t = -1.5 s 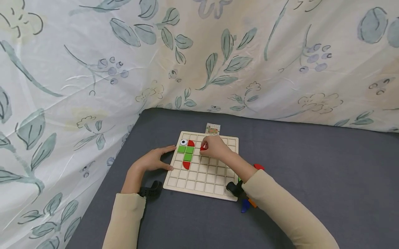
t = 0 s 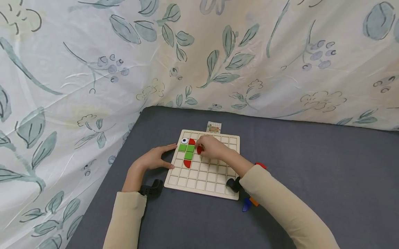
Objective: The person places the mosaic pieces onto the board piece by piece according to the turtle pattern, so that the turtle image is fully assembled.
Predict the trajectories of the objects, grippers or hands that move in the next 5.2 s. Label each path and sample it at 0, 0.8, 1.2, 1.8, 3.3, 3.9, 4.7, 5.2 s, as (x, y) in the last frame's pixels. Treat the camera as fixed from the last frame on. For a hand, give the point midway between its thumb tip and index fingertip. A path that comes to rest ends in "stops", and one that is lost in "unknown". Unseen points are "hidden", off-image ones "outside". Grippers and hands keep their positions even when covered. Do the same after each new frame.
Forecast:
right hand: (199, 150) (199, 151) (199, 151) (208, 163) (261, 178) (260, 177) (261, 177) (267, 177)

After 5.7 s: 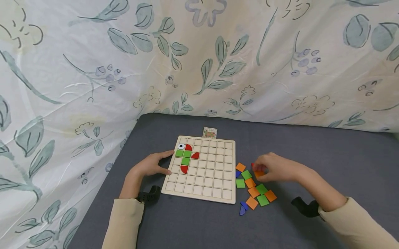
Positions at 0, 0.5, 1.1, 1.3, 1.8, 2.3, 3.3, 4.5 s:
orange square tile: (259, 173) (251, 168) (223, 161) (210, 159) (195, 159) stops
right hand: (257, 177) (248, 172) (220, 164) (208, 162) (193, 161) (191, 163) (192, 164) (213, 177)

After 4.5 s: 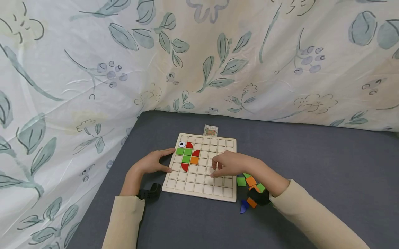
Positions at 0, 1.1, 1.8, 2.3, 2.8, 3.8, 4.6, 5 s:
orange square tile: (271, 193) (271, 193) (273, 195) (273, 196) (277, 197) (266, 187) (232, 172) (219, 167)
right hand: (214, 175) (259, 184) (270, 200) (270, 201) (273, 203) (262, 193) (230, 176) (218, 170)

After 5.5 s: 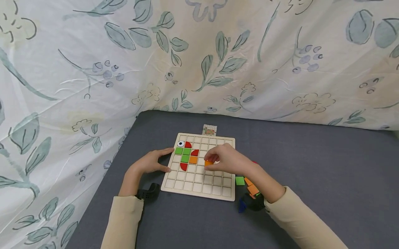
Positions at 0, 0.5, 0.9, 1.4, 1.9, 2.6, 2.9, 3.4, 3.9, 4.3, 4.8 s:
orange square tile: (209, 163) (196, 159) (192, 157) (192, 163) (191, 165) stops
right hand: (206, 167) (194, 163) (189, 160) (190, 166) (189, 168) (189, 169) (191, 168) (197, 173) (218, 171) (238, 170) (245, 171)

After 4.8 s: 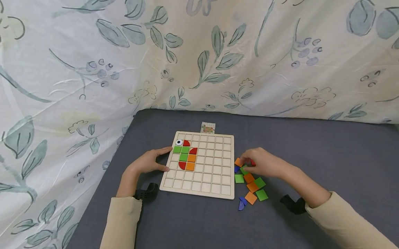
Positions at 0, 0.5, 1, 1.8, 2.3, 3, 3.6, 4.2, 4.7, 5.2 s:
green square tile: (245, 170) (244, 169) (245, 170) (245, 170) (246, 169) (247, 169) (247, 169) (250, 166) (252, 164) (237, 157)
right hand: (243, 169) (245, 171) (246, 173) (247, 172) (248, 171) (248, 172) (247, 172) (250, 169) (252, 166) (236, 160)

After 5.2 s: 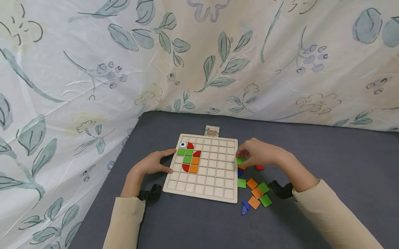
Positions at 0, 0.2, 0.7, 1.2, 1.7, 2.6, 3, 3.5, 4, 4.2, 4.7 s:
green square tile: (241, 160) (230, 158) (210, 148) (205, 153) stops
right hand: (240, 163) (230, 161) (210, 149) (204, 154) (205, 156) (203, 156) (204, 155) (203, 154) (210, 161) (215, 162) (240, 171)

